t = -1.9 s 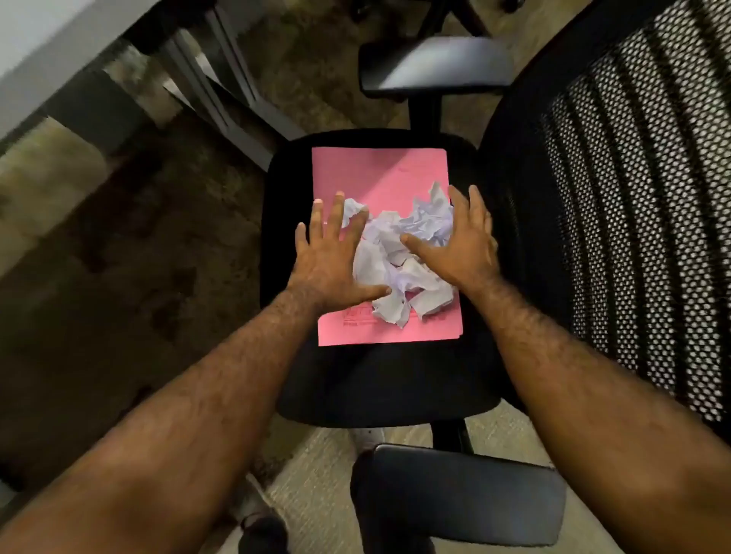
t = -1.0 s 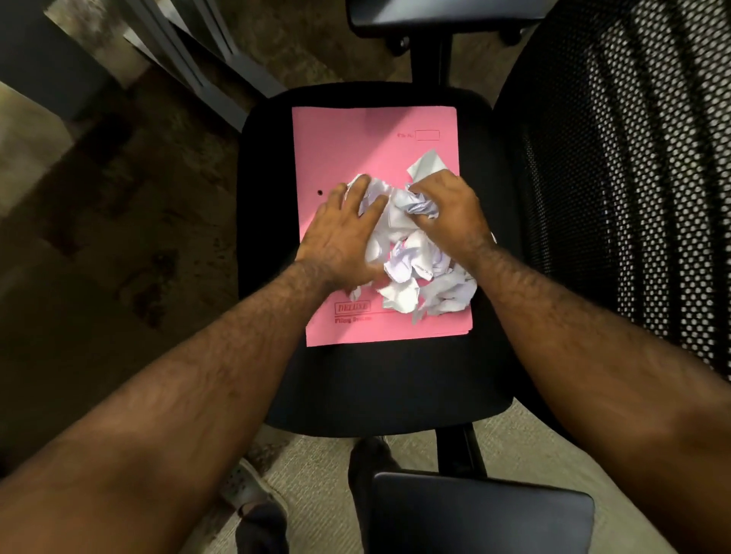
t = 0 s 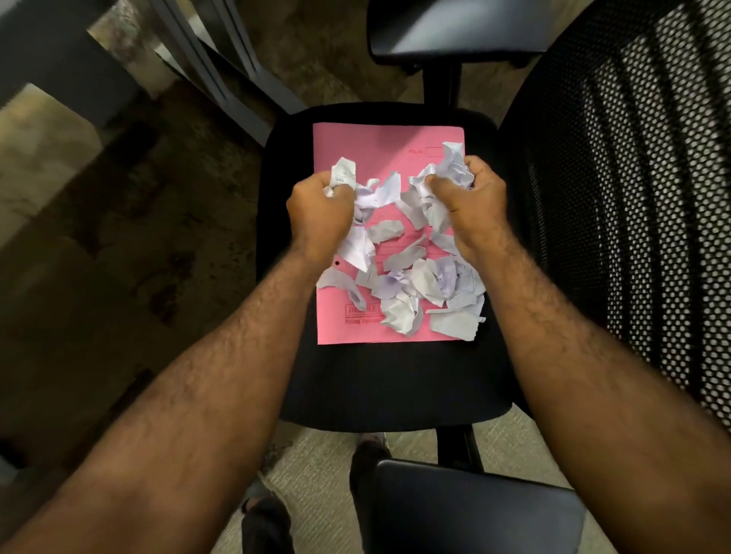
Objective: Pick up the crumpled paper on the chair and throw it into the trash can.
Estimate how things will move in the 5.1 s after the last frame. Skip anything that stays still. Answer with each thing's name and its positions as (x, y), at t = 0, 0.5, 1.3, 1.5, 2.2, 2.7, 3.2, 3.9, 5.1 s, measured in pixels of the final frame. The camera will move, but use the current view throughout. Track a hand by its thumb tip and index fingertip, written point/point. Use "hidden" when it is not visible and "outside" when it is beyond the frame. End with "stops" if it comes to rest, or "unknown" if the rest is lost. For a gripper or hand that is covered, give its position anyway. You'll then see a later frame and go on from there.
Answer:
crumpled white paper bunch: (359, 208) (292, 235) outside outside outside outside outside outside hidden
crumpled white-lilac paper bunch: (440, 183) (375, 206) outside outside outside outside outside outside hidden
small wad of white paper scraps: (394, 303) (394, 303) (394, 303) (394, 303) (394, 303) (394, 303) (394, 303) (394, 303) (382, 261)
wad of white-lilac paper scraps: (450, 286) (450, 286) (450, 286) (450, 286) (450, 286) (450, 286) (450, 286) (450, 286) (439, 270)
left hand: (341, 194)/(354, 195) (276, 226)/(283, 215) outside outside outside outside outside (110, 461)/(71, 407) (423, 316)/(406, 250)
right hand: (424, 184)/(435, 171) (349, 212)/(379, 190) outside outside outside outside outside (112, 435)/(165, 350) (410, 274)/(455, 245)

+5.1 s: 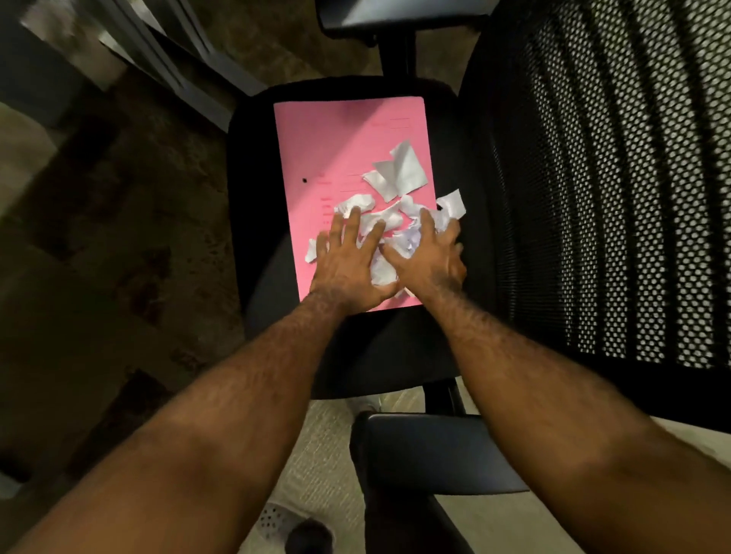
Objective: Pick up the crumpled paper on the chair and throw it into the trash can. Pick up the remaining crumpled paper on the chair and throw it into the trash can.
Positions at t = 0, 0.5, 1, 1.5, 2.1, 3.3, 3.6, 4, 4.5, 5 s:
small wad of white paper scraps: (356, 234) (351, 233) (336, 203) (140, 314) outside hidden hidden hidden hidden hidden
wad of white-lilac paper scraps: (411, 238) (393, 241) (398, 217) (197, 325) outside hidden hidden hidden hidden hidden
left hand: (400, 283)/(379, 221) (373, 262)/(370, 238) (343, 228)/(338, 225) (152, 341)/(148, 342) outside outside outside outside outside (256, 387)/(213, 327)
right hand: (385, 244)/(425, 212) (389, 252)/(395, 232) (391, 224)/(399, 200) (233, 300)/(231, 278) outside outside outside outside outside (304, 347)/(329, 291)

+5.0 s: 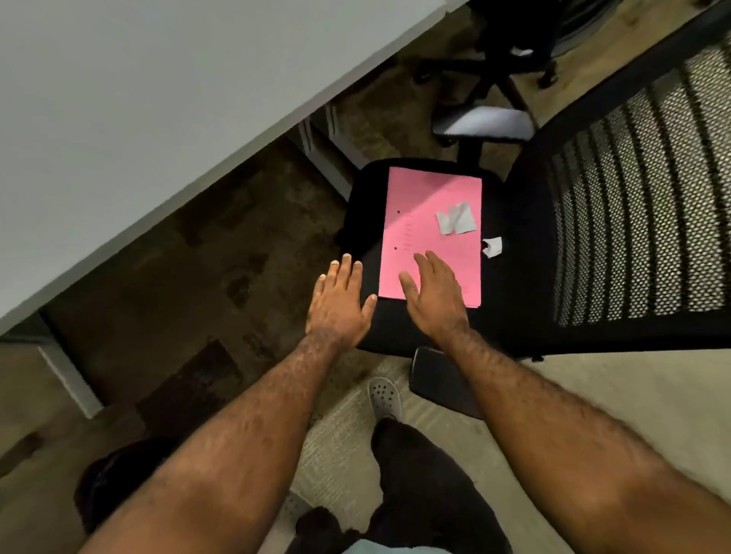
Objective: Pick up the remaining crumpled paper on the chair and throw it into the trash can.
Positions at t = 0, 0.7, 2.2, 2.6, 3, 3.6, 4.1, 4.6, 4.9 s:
creased white paper scraps: (456, 219) (456, 219) (442, 227) (366, 245) (217, 359) hidden hidden hidden hidden
small white paper scrap: (492, 247) (492, 245) (463, 233) (408, 243) hidden hidden hidden hidden hidden
left hand: (372, 292)/(356, 259) (437, 281)/(446, 258) (441, 228)/(434, 230) (365, 249)/(373, 244) (220, 365)/(228, 355) (82, 544)/(101, 536) (140, 522)/(119, 522) (114, 501)/(95, 498) (160, 422)/(146, 408)
right hand: (405, 273)/(418, 255) (479, 250)/(495, 232) (459, 226)/(467, 232) (399, 234)/(400, 240) (239, 322)/(265, 355) (119, 483)/(123, 493) (136, 519)/(129, 498) (105, 502)/(122, 471) (159, 418)/(175, 388)

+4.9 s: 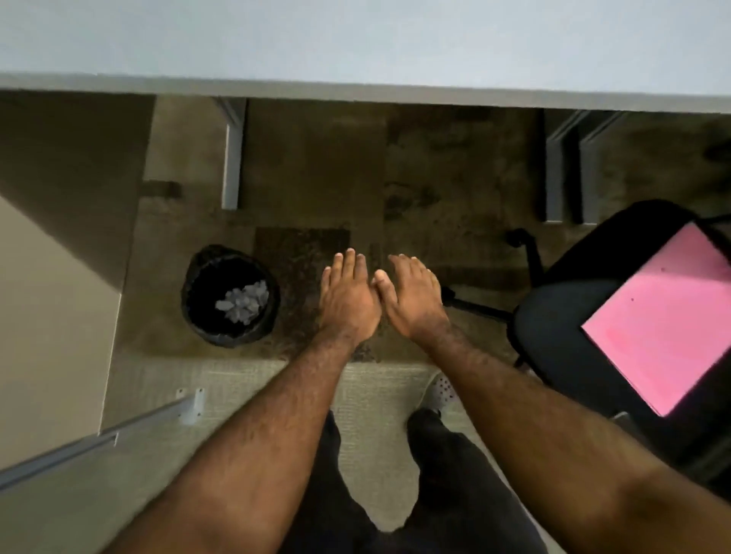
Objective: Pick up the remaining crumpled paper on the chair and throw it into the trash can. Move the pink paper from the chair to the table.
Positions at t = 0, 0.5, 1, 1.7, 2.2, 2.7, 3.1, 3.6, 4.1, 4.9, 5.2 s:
pink paper folder: (665, 316) (665, 316) (665, 316) (668, 327) outside outside outside outside outside outside outside
left hand: (371, 276)/(357, 253) (616, 306)/(606, 265) (641, 331)/(641, 295) (640, 310)/(642, 278) outside (725, 123)/outside outside outside outside outside outside
right hand: (380, 273)/(392, 257) (657, 304)/(660, 298) (674, 369)/(711, 387) (686, 382)/(708, 398) outside outside (637, 44)/outside outside outside outside outside

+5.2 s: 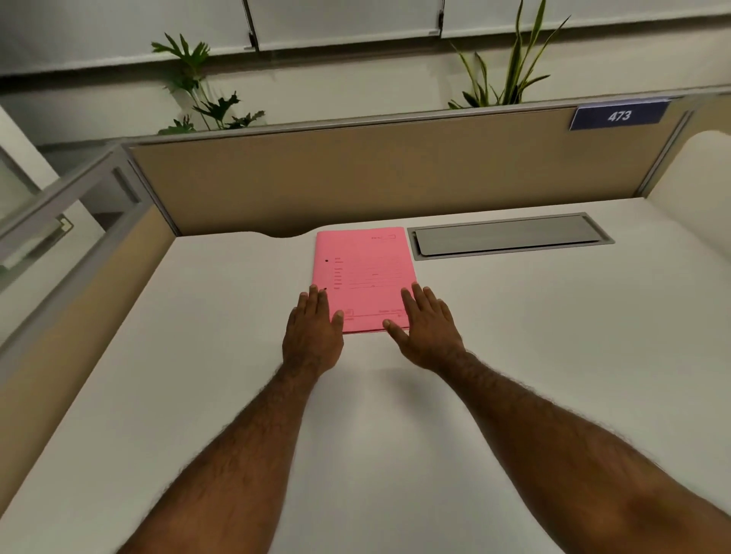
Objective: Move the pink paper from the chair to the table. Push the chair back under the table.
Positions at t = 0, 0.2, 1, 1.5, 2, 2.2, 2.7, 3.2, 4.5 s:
left hand: (339, 312)/(319, 290) (336, 348)/(311, 316) outside outside unknown
right hand: (386, 320)/(406, 286) (387, 357)/(410, 315) outside outside unknown

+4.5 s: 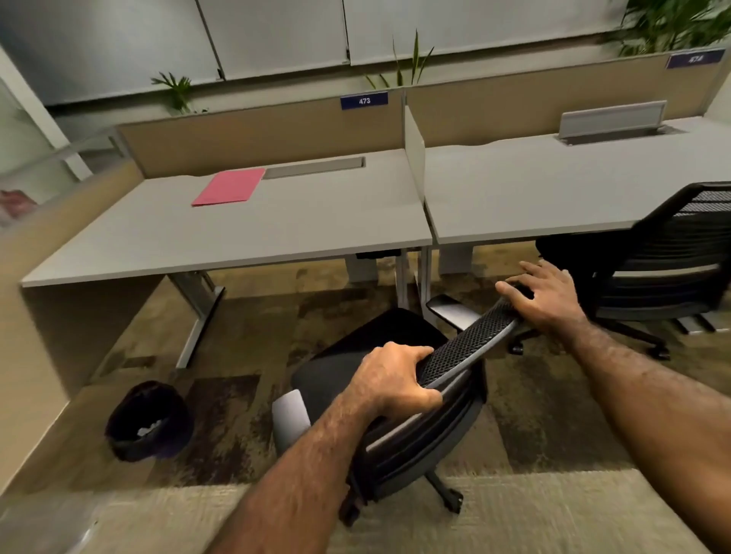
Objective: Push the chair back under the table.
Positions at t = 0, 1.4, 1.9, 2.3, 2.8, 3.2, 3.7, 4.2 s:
black mesh office chair: (394, 406) (226, 383) (166, 346) (169, 310) (161, 272) (151, 269) (161, 277) (162, 277)
left hand: (436, 393)/(438, 347) (133, 376)/(136, 358) (97, 334)/(108, 317) (120, 298)/(120, 267) (121, 245)/(106, 217) (118, 237)/(111, 213) (128, 238)/(134, 228) (140, 229)/(145, 230)
right hand: (499, 284)/(506, 283) (245, 333)/(287, 321) (186, 307)/(234, 297) (192, 267)/(224, 244) (207, 232)/(233, 204) (198, 227)/(226, 205) (201, 226)/(234, 215) (178, 217)/(213, 219)

